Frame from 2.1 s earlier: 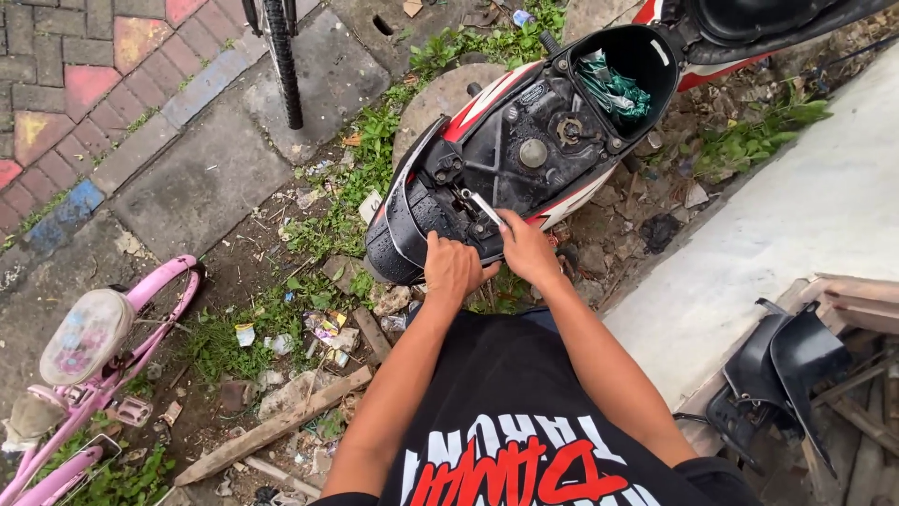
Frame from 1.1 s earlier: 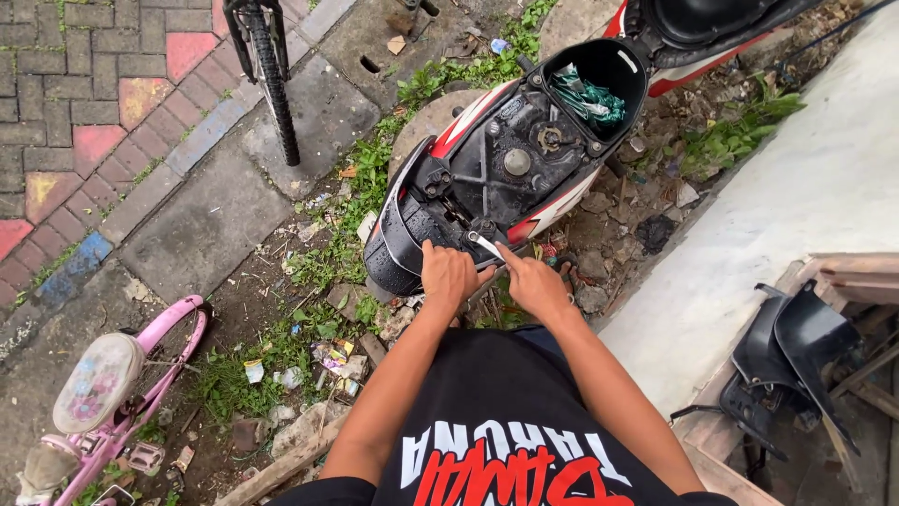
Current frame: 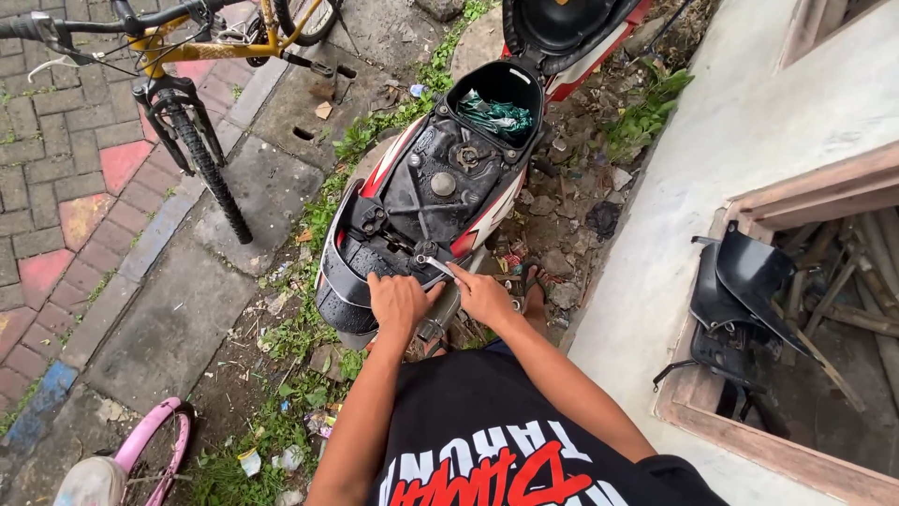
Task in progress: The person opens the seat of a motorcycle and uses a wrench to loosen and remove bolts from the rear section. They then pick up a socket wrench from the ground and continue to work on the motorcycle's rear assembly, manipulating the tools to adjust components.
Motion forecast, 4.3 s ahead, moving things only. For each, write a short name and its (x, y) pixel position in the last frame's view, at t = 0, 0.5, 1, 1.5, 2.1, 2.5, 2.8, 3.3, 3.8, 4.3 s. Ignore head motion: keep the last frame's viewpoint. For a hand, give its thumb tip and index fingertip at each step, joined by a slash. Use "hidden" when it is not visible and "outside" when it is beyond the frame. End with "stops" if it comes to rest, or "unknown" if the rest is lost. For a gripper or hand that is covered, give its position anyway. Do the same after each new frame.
silver ring wrench: (449, 273) (447, 271) (447, 271) (448, 271) (449, 268) (449, 270) (448, 269) (483, 274) (702, 15) (681, 6)
black hinged motorcycle seat: (573, 22) (573, 22) (573, 22) (573, 22) (573, 22) (573, 22) (573, 22) (573, 22) (573, 22) outside
left hand: (448, 285)/(409, 296) (446, 286)/(410, 295) (446, 285)/(410, 295) (446, 285)/(411, 294) (446, 285)/(411, 295) (444, 285)/(410, 294) (444, 286)/(411, 296) (457, 284)/(417, 293) (530, 121)/(508, 125) (531, 79)/(518, 58)
right hand: (461, 282)/(448, 265) (460, 284)/(447, 266) (461, 284)/(448, 267) (459, 283)/(447, 268) (460, 282)/(446, 266) (460, 282)/(447, 268) (460, 283)/(448, 268) (477, 277)/(480, 276) (656, 15)/(674, 9) outside

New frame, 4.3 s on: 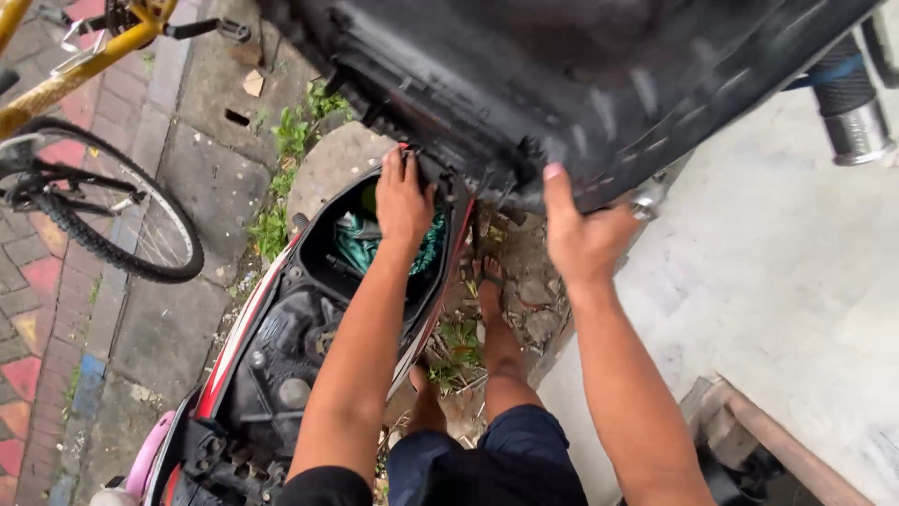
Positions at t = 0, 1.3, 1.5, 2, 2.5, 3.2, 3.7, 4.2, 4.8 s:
silver ring wrench: (635, 205) (630, 211) (622, 220) (629, 222) (636, 224) (668, 191) (658, 168) (653, 158) (646, 153)
black hinged motorcycle seat: (576, 77) (586, 55) (586, 55) (610, 36) (622, 20) (606, 34) (544, 98) (512, 152) (507, 121)
left hand: (433, 183)/(409, 151) (389, 174)/(390, 154) (388, 182)/(403, 151) (392, 158)/(396, 151) (406, 162)/(403, 158) (406, 175)/(388, 154) (391, 335)/(390, 329) (400, 325)/(401, 331) (409, 347)/(400, 327)
right hand: (553, 168)/(587, 153) (554, 169)/(577, 147) (547, 174)/(578, 150) (543, 184)/(573, 159) (559, 182)/(582, 152) (577, 163)/(609, 131) (571, 158)/(581, 137) (571, 158)/(575, 146) (572, 154)/(585, 134)

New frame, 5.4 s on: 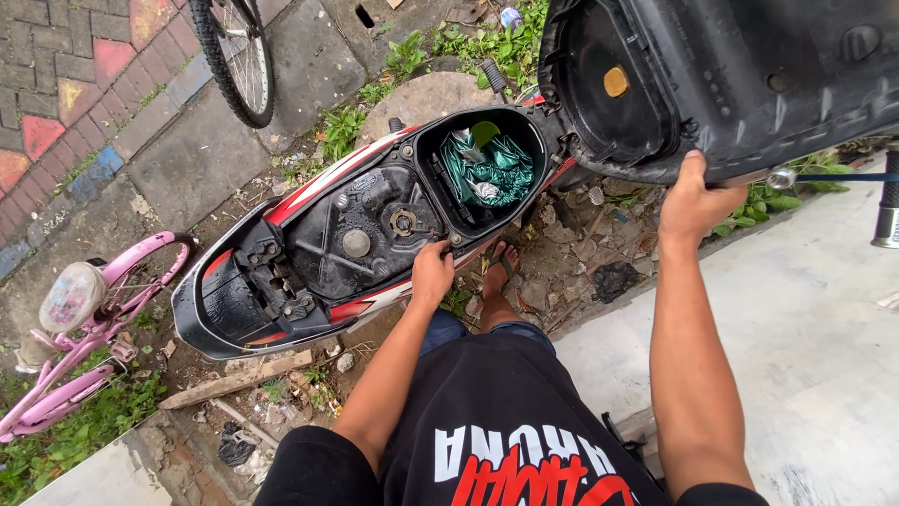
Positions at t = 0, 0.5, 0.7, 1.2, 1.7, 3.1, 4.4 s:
silver ring wrench: (750, 177) (748, 182) (754, 177) (555, 295) (332, 323) (310, 313) (325, 305)
black hinged motorcycle seat: (730, 77) (717, 81) (716, 87) (557, 111) stops
left hand: (449, 253)/(448, 241) (452, 239)/(453, 236) (453, 239)/(453, 234) (388, 284)/(393, 267) (256, 313)/(250, 299) (197, 319)/(158, 300) (195, 317)/(162, 295)
right hand: (696, 157)/(708, 149) (688, 157)/(713, 156) (700, 154)/(716, 149) (539, 287)/(549, 289) (330, 333)/(343, 319) (305, 317)/(309, 310) (302, 313)/(328, 309)

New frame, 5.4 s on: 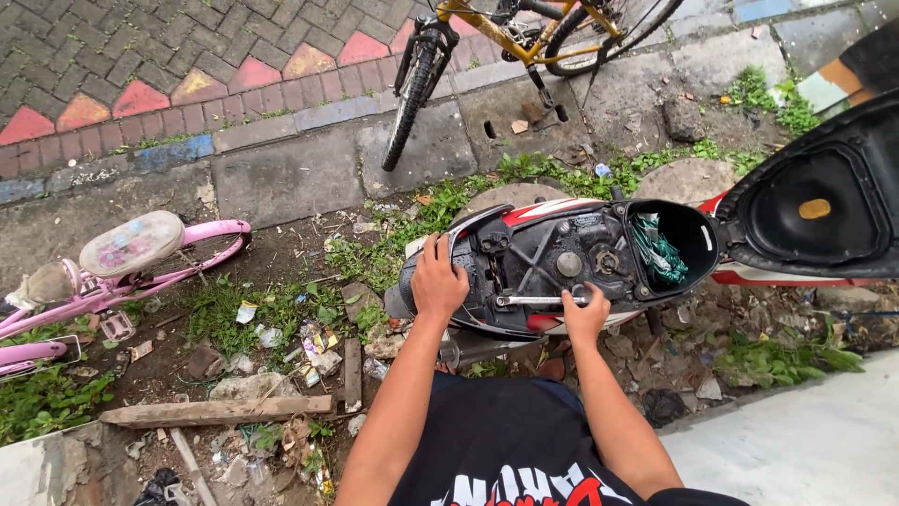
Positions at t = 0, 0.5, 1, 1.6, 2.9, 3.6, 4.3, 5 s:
silver ring wrench: (542, 299) (547, 298) (547, 300) (594, 276) (530, 345) (528, 338) (527, 334) (536, 336)
right hand: (566, 292)/(587, 284) (597, 275)/(595, 278) (585, 288)/(585, 284) (607, 295)/(607, 293) (548, 379)/(548, 369) (541, 356)/(540, 363) (544, 377)/(554, 376) (541, 371)/(561, 365)

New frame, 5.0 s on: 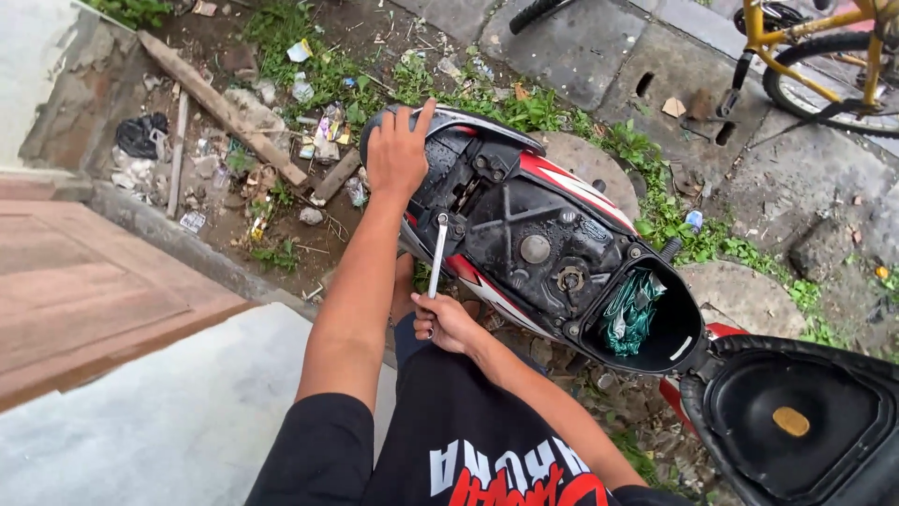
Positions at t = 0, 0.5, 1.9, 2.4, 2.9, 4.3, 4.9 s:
silver ring wrench: (437, 267) (439, 266) (476, 277) (453, 266) (448, 269) (453, 267) (478, 266)
right hand: (412, 294)/(431, 306) (416, 315)/(438, 306) (476, 296)/(465, 318) (448, 288)/(434, 310) (443, 285)/(431, 306) (450, 283)/(442, 313) (490, 277)/(489, 307)

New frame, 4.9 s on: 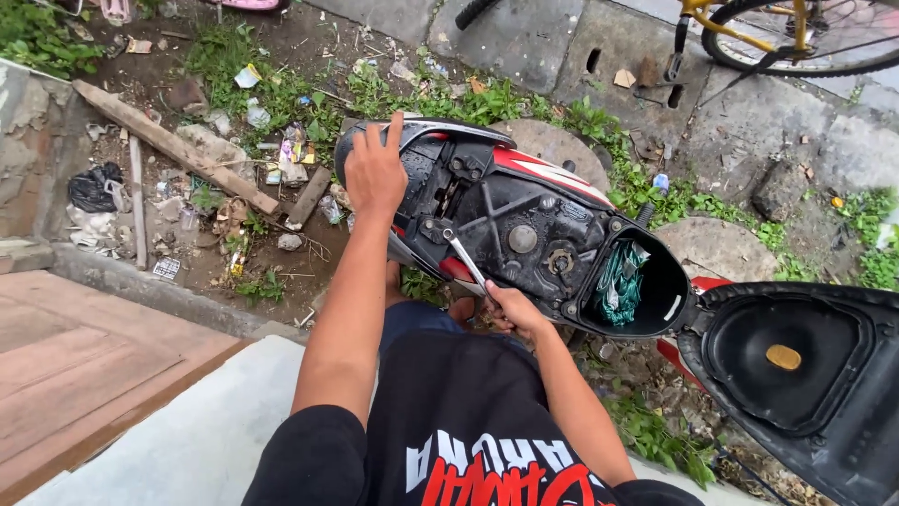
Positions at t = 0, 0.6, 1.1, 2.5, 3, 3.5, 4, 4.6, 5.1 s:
silver ring wrench: (472, 268) (475, 268) (474, 266) (495, 249) (493, 226) (511, 221) (483, 222) (457, 221) (453, 222)
right hand: (485, 278)/(490, 306) (477, 286)/(482, 287) (478, 284)/(488, 286) (495, 257)/(501, 249) (496, 234)/(501, 227) (509, 227)/(512, 218) (483, 227)/(475, 227) (459, 218)/(449, 220) (456, 212)/(447, 218)

